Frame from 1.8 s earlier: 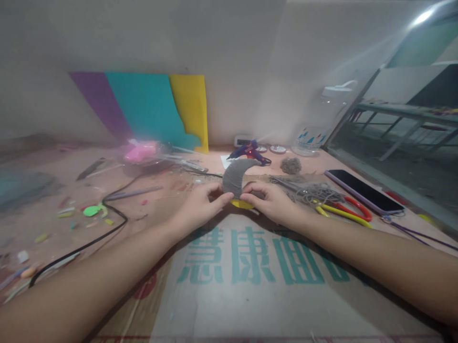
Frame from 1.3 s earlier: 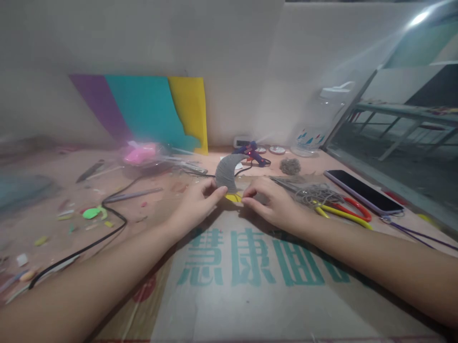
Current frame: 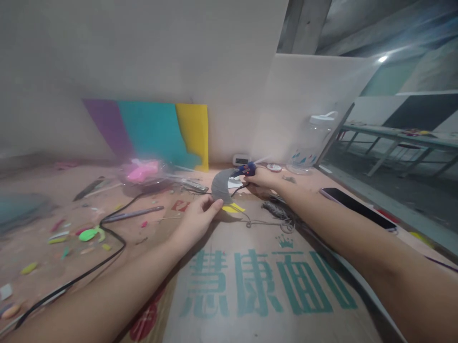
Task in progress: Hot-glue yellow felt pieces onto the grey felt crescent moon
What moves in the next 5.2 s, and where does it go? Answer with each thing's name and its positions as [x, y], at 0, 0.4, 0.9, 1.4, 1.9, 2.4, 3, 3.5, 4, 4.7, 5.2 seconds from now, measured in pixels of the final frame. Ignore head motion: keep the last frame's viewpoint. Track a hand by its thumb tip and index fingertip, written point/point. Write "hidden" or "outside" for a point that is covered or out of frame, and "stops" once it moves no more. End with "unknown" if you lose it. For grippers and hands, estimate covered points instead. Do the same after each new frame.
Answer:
blue hot glue gun: [247, 170] [251, 163] [281, 194] [270, 208] [266, 210] [267, 212] [269, 213] stops
right hand: [244, 180]/[247, 180] [250, 174]/[249, 176] [265, 200]/[268, 202] [260, 213]/[260, 207] [257, 217]/[261, 215] [257, 220]/[263, 218] [258, 219]/[265, 218] [258, 218]/[267, 219] [259, 217]/[262, 215] [259, 214]/[267, 213] [260, 214]/[267, 214]

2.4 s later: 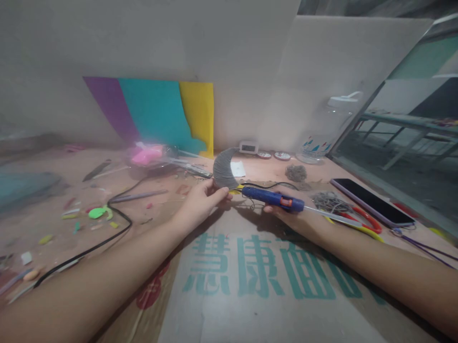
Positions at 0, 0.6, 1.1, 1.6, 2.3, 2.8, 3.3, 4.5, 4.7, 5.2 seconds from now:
blue hot glue gun: [274, 198] [275, 199] [275, 198] [275, 197] [277, 195] [278, 196] [277, 198] [291, 152] [265, 156] [250, 160]
right hand: [263, 206]/[269, 204] [263, 205]/[270, 205] [264, 205]/[272, 206] [264, 203]/[268, 201] [265, 200]/[273, 200] [265, 201]/[273, 201] [265, 205]/[273, 205] [287, 159]/[287, 166] [264, 166]/[266, 167] [249, 169]/[253, 169]

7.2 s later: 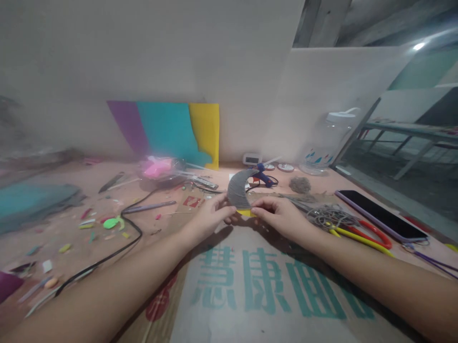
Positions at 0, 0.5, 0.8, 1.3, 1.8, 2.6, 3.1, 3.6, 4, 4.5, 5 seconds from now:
grey and yellow felt crescent moon: [237, 191] [233, 194] [232, 195] [232, 195] [226, 189] [237, 199] [240, 195] [234, 194] [233, 193] [239, 196] [242, 194]
left hand: [239, 209]/[242, 206] [239, 203]/[240, 204] [239, 204]/[239, 205] [238, 203]/[241, 204] [232, 194]/[236, 198] [243, 208]/[242, 212] [240, 202]/[237, 214] [241, 208]/[239, 212] [241, 207]/[239, 209] [244, 213]/[238, 220] [241, 207]/[238, 215]
right hand: [251, 210]/[249, 215] [255, 205]/[251, 209] [272, 196]/[257, 185] [252, 203]/[246, 211] [273, 226]/[251, 207] [244, 220]/[243, 221] [250, 213]/[248, 218] [260, 195]/[256, 195] [261, 201]/[257, 200] [248, 214]/[249, 216] [253, 208]/[253, 216]

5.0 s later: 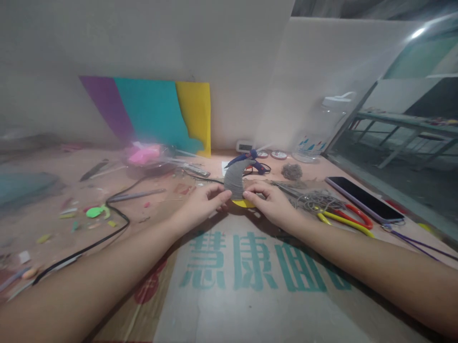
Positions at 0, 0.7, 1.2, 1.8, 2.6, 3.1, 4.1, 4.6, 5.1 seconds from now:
left hand: [232, 192]/[229, 201] [234, 200]/[234, 198] [225, 191]/[227, 194] [232, 199]/[233, 198] [219, 189]/[219, 193] [216, 179]/[219, 190] [216, 177]/[220, 193] [230, 194]/[222, 198] [226, 188]/[225, 196]

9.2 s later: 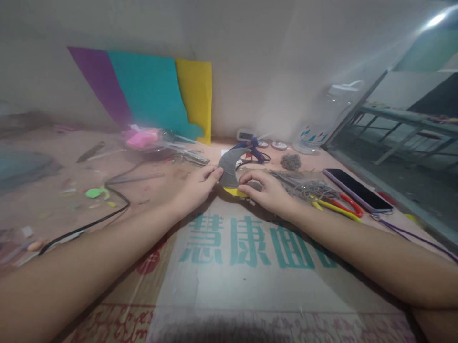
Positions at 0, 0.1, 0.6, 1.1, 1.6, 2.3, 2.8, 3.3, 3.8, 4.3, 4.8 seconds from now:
grey and yellow felt crescent moon: [228, 169] [227, 168] [229, 170] [230, 167] [224, 157] [215, 164] [218, 163] [220, 163] [221, 166] stops
left hand: [224, 169]/[225, 181] [224, 169]/[226, 179] [226, 171]/[223, 185] [229, 176]/[225, 185] [224, 170]/[226, 174] [224, 171]/[223, 177] [224, 169]/[220, 181] [225, 171]/[218, 186] [228, 175]/[218, 188] stops
right hand: [239, 186]/[241, 188] [240, 185]/[242, 189] [238, 186]/[241, 189] [244, 178]/[242, 186] [238, 186]/[243, 181] [236, 198]/[238, 187] [282, 164]/[281, 169] [239, 176]/[237, 176] [238, 182]/[234, 180] [240, 181]/[237, 181] [238, 186]/[233, 178]

